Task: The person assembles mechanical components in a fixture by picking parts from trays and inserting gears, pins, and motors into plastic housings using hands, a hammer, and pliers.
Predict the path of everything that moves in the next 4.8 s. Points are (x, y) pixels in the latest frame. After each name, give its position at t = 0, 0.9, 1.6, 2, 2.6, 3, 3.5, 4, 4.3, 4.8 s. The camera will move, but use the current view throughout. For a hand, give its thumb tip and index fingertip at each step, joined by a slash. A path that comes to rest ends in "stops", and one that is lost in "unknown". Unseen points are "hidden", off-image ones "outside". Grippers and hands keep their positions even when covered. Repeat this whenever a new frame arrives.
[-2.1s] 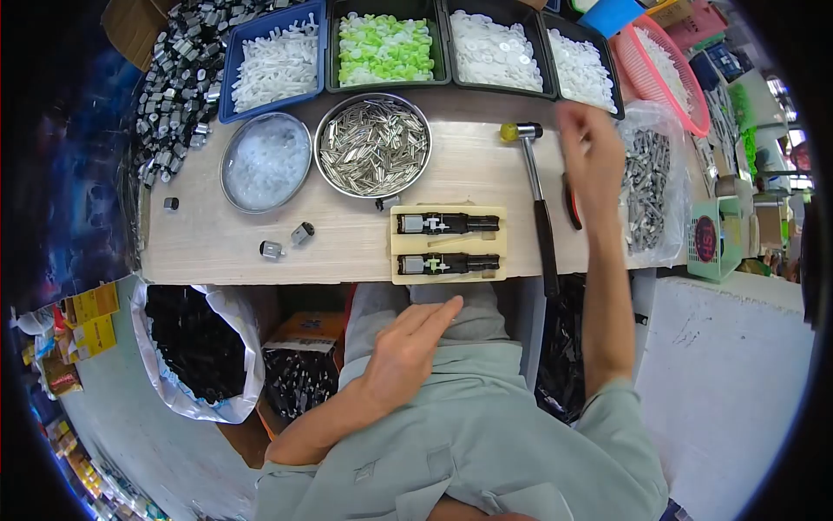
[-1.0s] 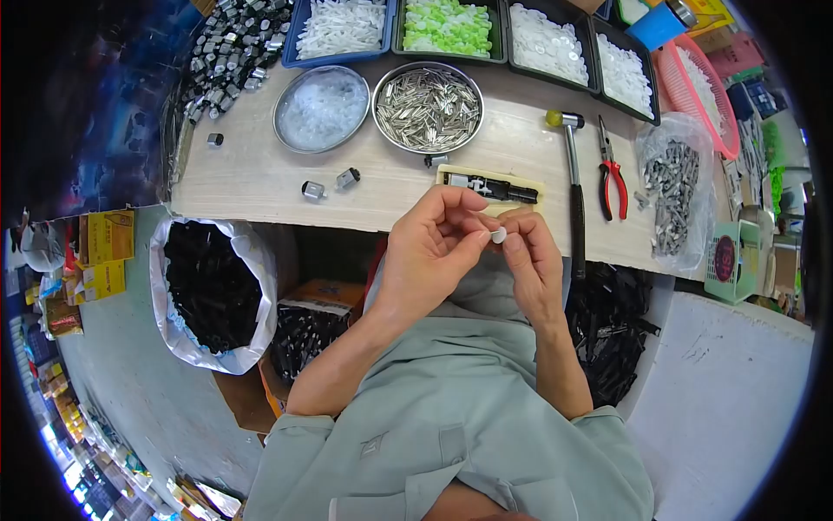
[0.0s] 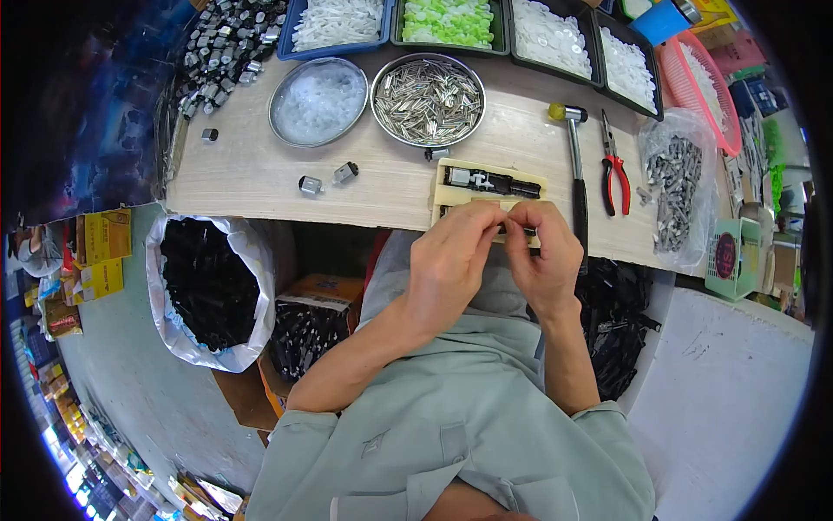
small white gear: (502, 228) (493, 182) stops
small white gear: hidden hidden hidden hidden (486, 123) (489, 164) (496, 189) (494, 224) stops
thin metal pin: hidden hidden hidden hidden hidden (483, 169) (493, 193) hidden hidden hidden
left hand: (490, 225)/(495, 212) (512, 258)/(499, 224) (473, 145)/(476, 125) (445, 115)/(440, 107) (452, 115)/(447, 107) (480, 177)/(478, 173) (485, 205)/(486, 198) (483, 269)/(478, 263) (482, 266)/(480, 262) (480, 269)/(473, 269)
right hand: (507, 222)/(514, 217) (509, 188)/(512, 182) (625, 67)/(627, 59) (617, 60)/(622, 59) (493, 121)/(492, 119) (497, 164)/(497, 161) (501, 204)/(505, 197) (505, 231)/(507, 223) (502, 234)/(506, 223) (646, 189)/(648, 178)

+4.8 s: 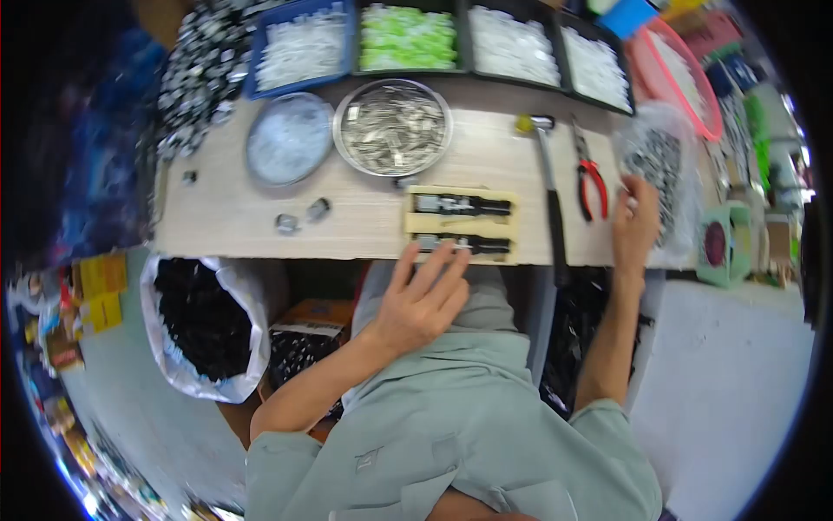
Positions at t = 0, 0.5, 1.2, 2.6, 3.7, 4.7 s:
white plastic link: hidden hidden (287, 40) (431, 211) hidden (470, 205)
gray slider piece: hidden hidden (587, 216) (466, 221) (498, 211) (496, 208)
left hand: (456, 291)/(449, 292) (367, 98)/(361, 83) (295, 34)/(289, 33) (410, 223)/(415, 209) (469, 213)/(472, 206) (324, 51)/(321, 32)
right hand: (624, 190)/(625, 179) (623, 204)/(627, 193) (590, 207)/(588, 196) (480, 231)/(478, 224) (507, 209)/(510, 199) (645, 237)/(648, 221)

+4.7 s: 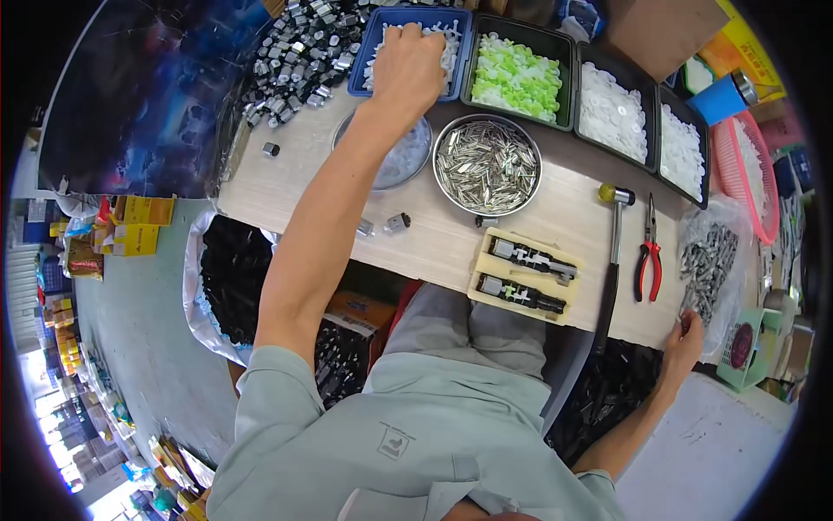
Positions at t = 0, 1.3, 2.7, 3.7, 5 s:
white plastic link: hidden (395, 90) (523, 294) (514, 287) (509, 270)
gray slider piece: hidden (567, 295) (551, 316) (563, 309) (561, 317)
left hand: (437, 69)/(437, 48) (378, 101)/(386, 89) (511, 300)/(519, 282) (528, 301)/(537, 300) (583, 387)/(589, 377)
right hand: (682, 325)/(689, 310) (577, 307)/(582, 298) (566, 316)/(566, 312) (560, 321)/(572, 306) (664, 412)/(675, 397)

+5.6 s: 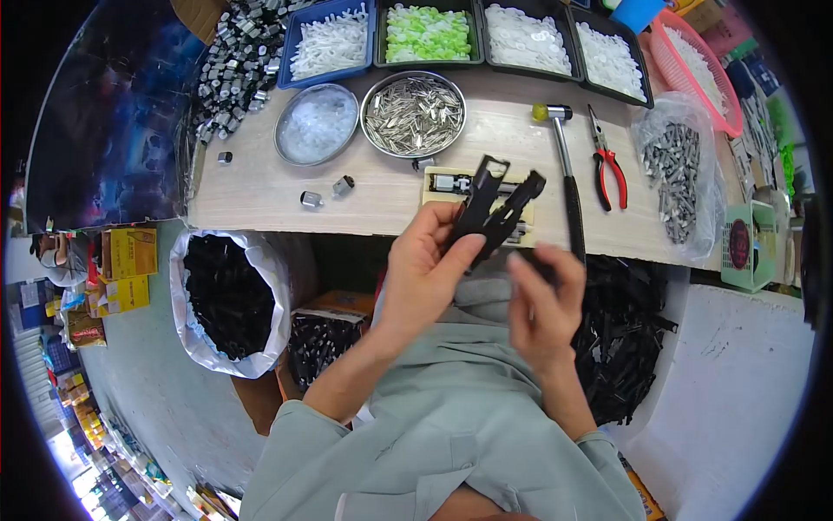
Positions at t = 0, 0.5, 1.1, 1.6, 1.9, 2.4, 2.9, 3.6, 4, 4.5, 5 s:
yellow-faced hammer: (570, 180) (570, 180) (570, 180) (570, 180) (570, 180) (579, 191) (544, 263) (515, 281) (516, 278) (528, 226) (567, 176)
black plastic cover: (505, 219) (471, 252) (471, 184) (479, 184) stops
black plastic cover: (476, 204) (461, 218) (399, 217) (484, 227) (475, 224) (484, 227) stops
left hand: (481, 243)/(477, 215) (444, 235)/(443, 208) (406, 230)/(402, 208) (445, 249)/(423, 211) (435, 233)/(427, 199) (476, 225)/(469, 184) (478, 246)/(480, 180) (457, 260)/(437, 202) (388, 245)/(407, 226) (332, 222)/(350, 205) (398, 179)/(405, 155)
right hand: (517, 288)/(513, 257) (490, 258)/(492, 224) (498, 203)/(502, 174) (509, 243)/(511, 212) (495, 235)/(491, 208) (581, 234)/(591, 200) (545, 298)/(555, 261) (520, 308)/(524, 280) (515, 305)/(519, 284) (531, 259)/(542, 245) (599, 170)/(616, 141)

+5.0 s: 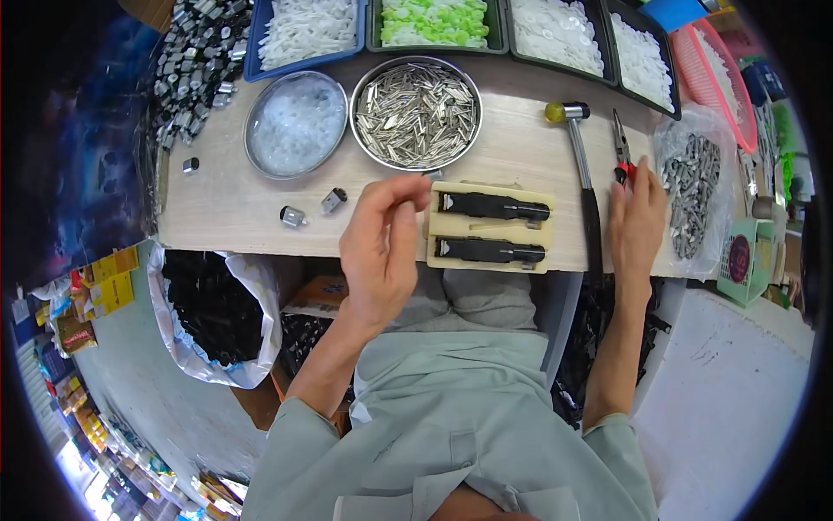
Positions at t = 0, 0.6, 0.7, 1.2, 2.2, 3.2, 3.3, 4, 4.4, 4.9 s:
red-handled pliers: (625, 168) (573, 282) (566, 281) (567, 288) (523, 341) (528, 312) (531, 311) (557, 310) (549, 313) (638, 253)
black housing with motor and gears: (493, 207) (510, 207) (520, 210) (532, 216) (448, 344) (497, 266) (501, 263) (513, 268) (408, 297) (333, 315)
black housing with motor and gears: (489, 250) (489, 250) (489, 250) (489, 250) (489, 250) (518, 248) (519, 250) (523, 250) (462, 260) (335, 306)
black plastic cover: (493, 204) (516, 206) (525, 209) (536, 216) (449, 345) hidden hidden hidden hidden hidden
black plastic cover: (489, 249) (489, 249) (489, 249) (489, 249) (489, 249) (519, 245) (521, 247) (523, 247) (417, 280) (336, 305)
left hand: (405, 209)/(413, 179) (511, 216)/(528, 188) (529, 225)/(546, 195) (525, 233)/(547, 209) (500, 354)/(482, 360) (505, 278)/(518, 254) (509, 274)/(521, 249) (538, 281)/(549, 245) (507, 283)/(504, 277) (338, 317)/(332, 311)
right hand: (621, 186)/(644, 158) (564, 307)/(565, 283) (558, 304)/(557, 284) (557, 311)/(557, 294) (533, 356)/(525, 342) (524, 344)/(519, 320) (527, 341)/(524, 317) (553, 337)/(550, 317) (548, 340)/(545, 318) (621, 272)/(625, 254)

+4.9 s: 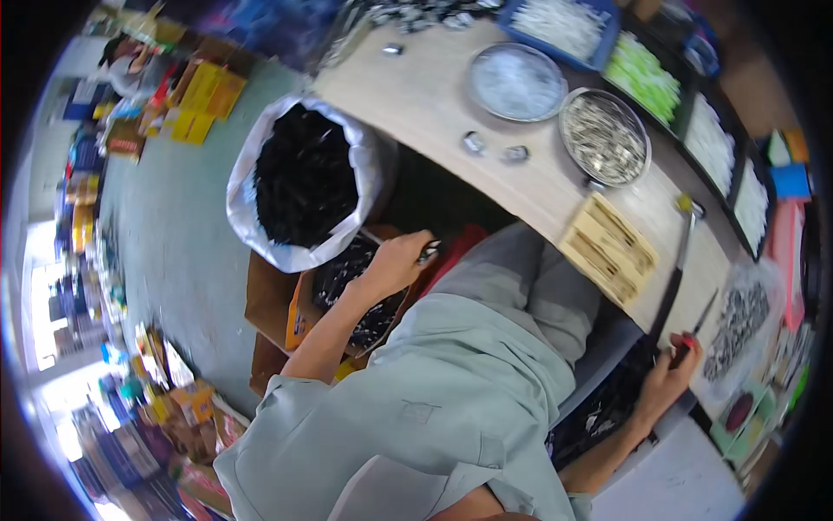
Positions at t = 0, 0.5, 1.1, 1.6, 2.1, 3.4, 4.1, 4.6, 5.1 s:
red-handled pliers: (689, 341) (704, 287) stops
black housing shell: hidden hidden hidden (259, 181) (589, 259) (615, 267) (608, 252) stops
black housing shell: hidden hidden hidden (265, 182) (592, 268) (623, 233) stops
black housing shell: hidden hidden hidden (260, 176) (594, 247) (629, 241) (669, 201) (658, 202) (658, 202)
small silver motor: (474, 142) (474, 142) (474, 142) (474, 142) (474, 142) (474, 142) (474, 142) (479, 152) (504, 157)
small silver motor: (515, 154) (515, 154) (515, 154) (515, 154) (515, 154) (515, 154) (515, 154) (562, 182) (604, 212)
left hand: (431, 255)/(428, 247) (331, 216)/(333, 208) (313, 177)/(313, 165) (239, 196)/(241, 191) (532, 232)/(551, 238) (579, 253)/(594, 240) (486, 150)/(491, 121) (476, 160)/(483, 136) (499, 157)/(504, 142)
right hand: (669, 351)/(678, 338) (694, 291)/(706, 292) (699, 296)/(708, 295) (719, 319)/(725, 311) (585, 254)/(602, 233) (626, 248)/(636, 230) (666, 203)/(673, 190) (523, 179)/(507, 147) (604, 221)/(614, 217)

